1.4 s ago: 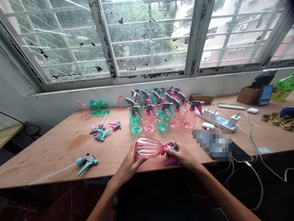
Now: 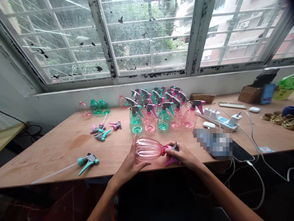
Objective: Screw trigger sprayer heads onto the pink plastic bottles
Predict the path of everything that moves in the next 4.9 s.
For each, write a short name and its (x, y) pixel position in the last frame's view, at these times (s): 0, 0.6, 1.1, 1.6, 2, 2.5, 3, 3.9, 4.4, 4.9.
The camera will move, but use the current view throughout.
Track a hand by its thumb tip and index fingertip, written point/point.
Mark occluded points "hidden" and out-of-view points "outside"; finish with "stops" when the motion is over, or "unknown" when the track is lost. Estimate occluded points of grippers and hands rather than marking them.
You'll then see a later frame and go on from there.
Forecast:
left hand: (149, 161)/(134, 135) (149, 160)/(136, 135) (148, 157)/(137, 135) (148, 157)/(138, 136) (147, 156)/(137, 135) (147, 157)/(139, 136) (146, 155)/(140, 137) (141, 150)/(140, 143) (142, 150)/(141, 147) (145, 154)/(140, 141)

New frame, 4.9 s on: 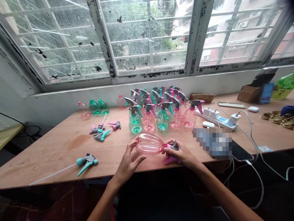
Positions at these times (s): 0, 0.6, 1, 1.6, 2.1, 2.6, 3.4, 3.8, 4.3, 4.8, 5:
clear pink plastic bottle: (150, 144) (150, 144) (150, 145) (150, 146) (151, 144) (151, 144) (152, 144) (152, 145) (151, 151) (151, 153) (144, 166)
pink and grey trigger sprayer head: (173, 150) (173, 149) (173, 150) (173, 151) (174, 151) (174, 151) (174, 151) (175, 150) (175, 151) (178, 153) (171, 173)
left hand: (144, 155)/(139, 141) (142, 152)/(139, 143) (140, 151)/(140, 143) (141, 152)/(139, 140) (141, 152)/(139, 143) (142, 153)/(139, 143) (145, 156)/(142, 144) (142, 153)/(141, 146) (147, 163)/(138, 138) (141, 170)/(133, 141) (126, 151)/(140, 145)
right hand: (165, 149)/(166, 147) (164, 149)/(166, 147) (164, 149)/(166, 148) (165, 147)/(166, 152) (166, 145)/(167, 150) (166, 145)/(167, 150) (167, 145)/(169, 149) (168, 144)/(170, 150) (167, 146)/(169, 150) (168, 158)/(171, 154) (163, 180)/(160, 172)

